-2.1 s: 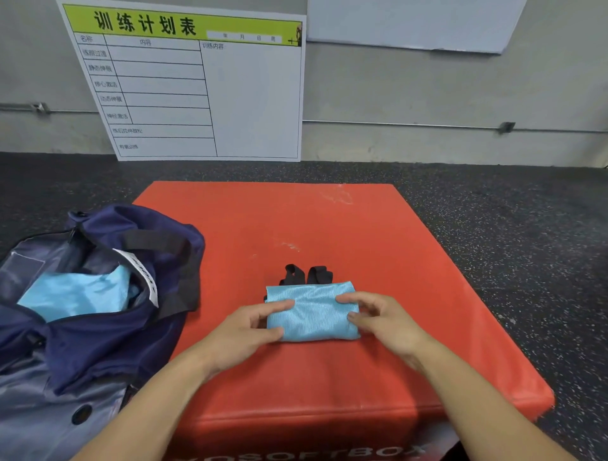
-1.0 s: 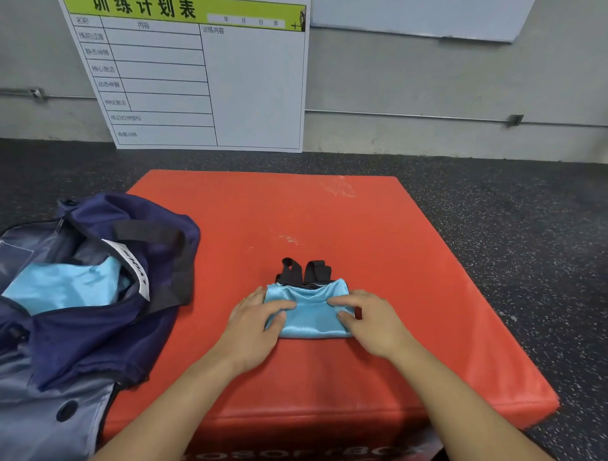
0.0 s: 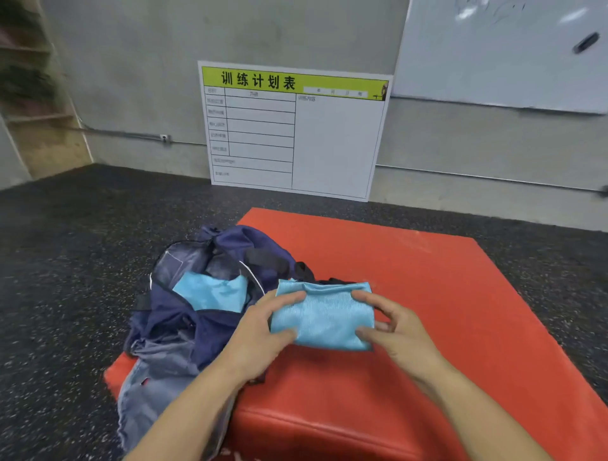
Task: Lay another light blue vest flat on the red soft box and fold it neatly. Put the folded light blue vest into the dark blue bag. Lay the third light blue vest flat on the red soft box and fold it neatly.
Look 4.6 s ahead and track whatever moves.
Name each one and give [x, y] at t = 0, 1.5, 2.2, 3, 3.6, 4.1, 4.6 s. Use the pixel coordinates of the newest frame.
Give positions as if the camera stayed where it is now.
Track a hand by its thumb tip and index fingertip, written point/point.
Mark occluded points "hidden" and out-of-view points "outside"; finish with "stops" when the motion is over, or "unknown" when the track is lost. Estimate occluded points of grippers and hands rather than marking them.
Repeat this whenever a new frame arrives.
folded light blue vest: [322, 315] [196, 300] [194, 311] [204, 325] hidden hidden hidden
left hand: [293, 333]/[308, 297] [179, 302]/[185, 289] [186, 307]/[191, 285] [350, 334]/[348, 291] outside outside outside
right hand: [359, 336]/[353, 298] [227, 310]/[221, 295] [213, 317]/[219, 289] [396, 366]/[398, 315] outside outside outside

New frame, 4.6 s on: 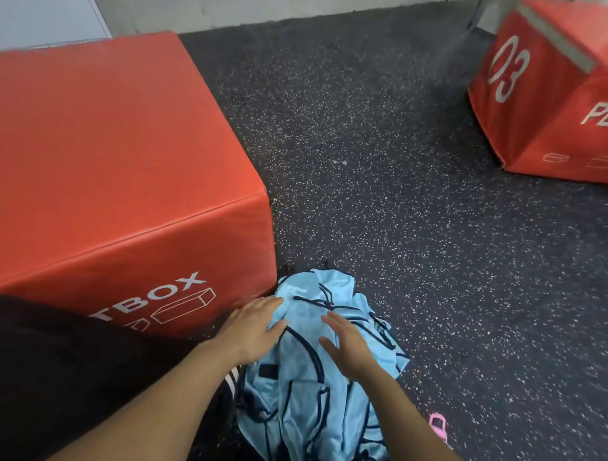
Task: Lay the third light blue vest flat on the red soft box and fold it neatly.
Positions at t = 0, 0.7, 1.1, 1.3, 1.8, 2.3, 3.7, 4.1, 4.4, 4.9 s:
light blue vest with black trim: [309, 356] [302, 338] [290, 331] [274, 317] hidden hidden hidden hidden hidden hidden
left hand: [287, 318]/[284, 294] [273, 300]/[270, 278] [276, 287]/[274, 265] [279, 262]/[276, 231] [151, 32]/outside unknown
right hand: [319, 337]/[322, 316] [302, 316]/[298, 318] [309, 290]/[294, 291] [313, 260]/[295, 256] outside unknown

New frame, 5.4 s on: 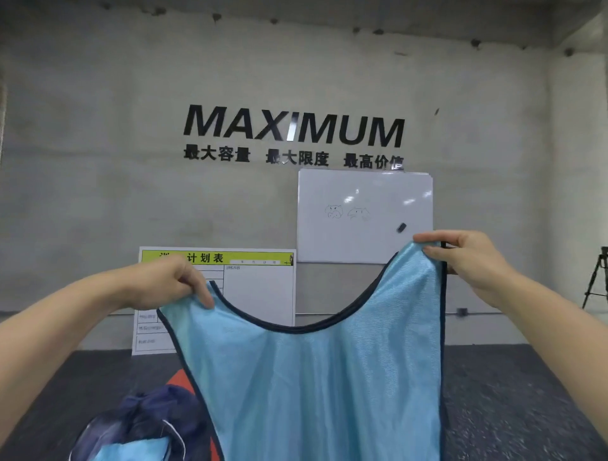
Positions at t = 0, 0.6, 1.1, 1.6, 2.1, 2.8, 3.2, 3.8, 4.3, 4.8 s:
light blue vest with black trim: [318, 394] [312, 414] [298, 453] outside outside [281, 460] [285, 457] outside outside [290, 460]
left hand: [187, 291]/[212, 306] [181, 276]/[221, 269] [190, 316]/[217, 322] [211, 363]/[239, 360] [230, 393]/[248, 388] [259, 416]/[252, 407] [276, 433]/[270, 430] outside/[250, 455] outside outside
right hand: [423, 247]/[415, 237] [445, 281]/[429, 266] [409, 317]/[391, 302] [369, 360]/[354, 344] [350, 390]/[332, 380] [301, 416]/[307, 404] [285, 425]/[287, 419] [304, 450]/[312, 438] outside outside

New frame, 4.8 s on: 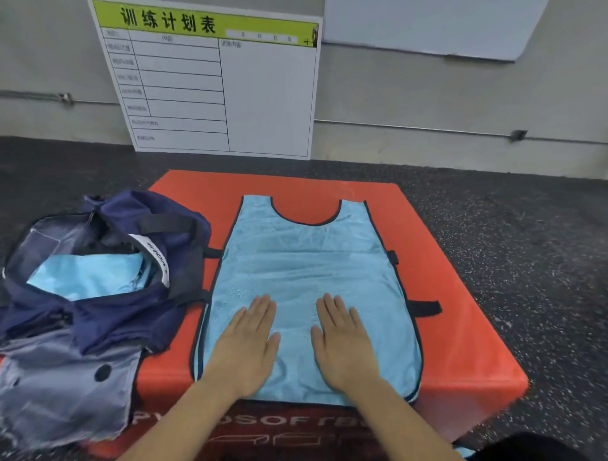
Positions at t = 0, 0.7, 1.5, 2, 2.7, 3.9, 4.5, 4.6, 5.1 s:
light blue vest with black trim: [306, 290] [307, 301] [310, 278] [312, 273] [314, 275] [313, 268] [321, 308] [321, 313] [319, 303]
left hand: [275, 333]/[268, 310] [199, 402]/[214, 342] [225, 307]/[232, 309] [230, 292]/[231, 275] [238, 320]/[247, 321] [221, 314]/[244, 288] [207, 349]/[227, 325] [206, 353]/[229, 330] [220, 296]/[238, 274]
right hand: [315, 330]/[321, 307] [397, 411]/[384, 342] [420, 316]/[404, 312] [402, 300]/[403, 282] [400, 323]/[392, 319] [411, 318]/[391, 284] [439, 384]/[410, 335] [441, 389]/[413, 338] [422, 322]/[403, 281]

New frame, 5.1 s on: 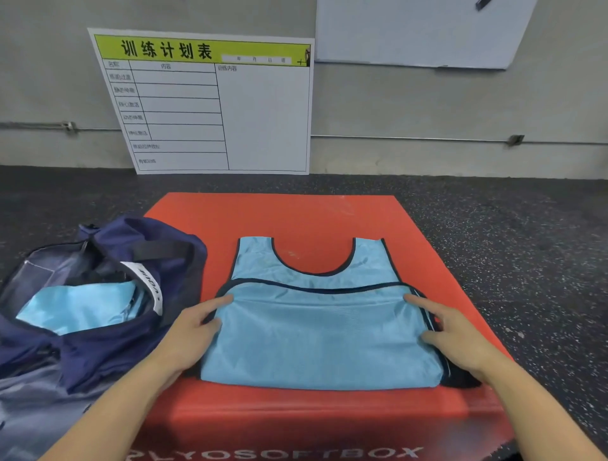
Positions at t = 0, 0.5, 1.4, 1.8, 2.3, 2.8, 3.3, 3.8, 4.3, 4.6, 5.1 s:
light blue vest with black trim: [318, 325] [319, 308] [316, 293] [318, 290] [314, 289] [314, 290] [318, 290] [317, 289] [332, 300] [334, 313] [332, 323]
left hand: [216, 322]/[234, 298] [226, 284]/[242, 266] [238, 268]/[244, 248] [298, 276]/[293, 261] [294, 281]/[282, 266] [283, 306]/[272, 290] [250, 296]/[236, 276] [247, 318]/[239, 301] [226, 357]/[232, 320] [245, 340]/[239, 317] [239, 301]/[232, 289]
right hand: [426, 341]/[404, 298] [404, 289]/[388, 264] [393, 268]/[379, 246] [311, 271]/[309, 260] [313, 274]/[314, 259] [331, 284]/[333, 267] [379, 280]/[388, 264] [391, 288]/[389, 273] [416, 308]/[419, 293] [415, 335]/[422, 317] [402, 318]/[423, 342]

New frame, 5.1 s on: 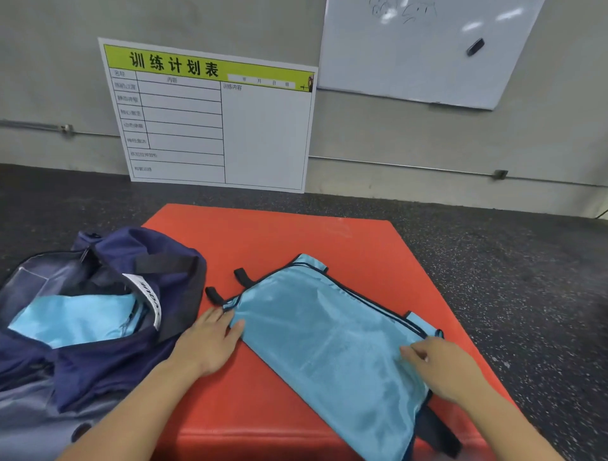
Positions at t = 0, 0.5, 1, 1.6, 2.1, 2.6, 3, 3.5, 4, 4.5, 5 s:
light blue vest with black trim: [333, 347] [312, 332] [304, 315] [309, 311] [314, 316] [309, 317] [305, 317] [307, 317] [310, 316] [310, 314] [309, 310]
left hand: [240, 320]/[231, 307] [245, 288]/[239, 275] [267, 257]/[263, 247] [264, 345]/[265, 318] [254, 398]/[259, 351] [247, 399]/[259, 357] [239, 398]/[258, 358] [248, 404]/[265, 367] [218, 408]/[239, 382] [247, 398]/[253, 383] [252, 373]/[247, 382]
right hand: [401, 345]/[421, 370] [326, 308]/[329, 290] [323, 301]/[332, 284] [348, 333]/[343, 309] [294, 423]/[274, 401] [273, 417]/[259, 391] [273, 420]/[252, 397] [301, 410]/[290, 372] [404, 409]/[384, 390] [383, 394]/[364, 373] [374, 377]/[359, 366]

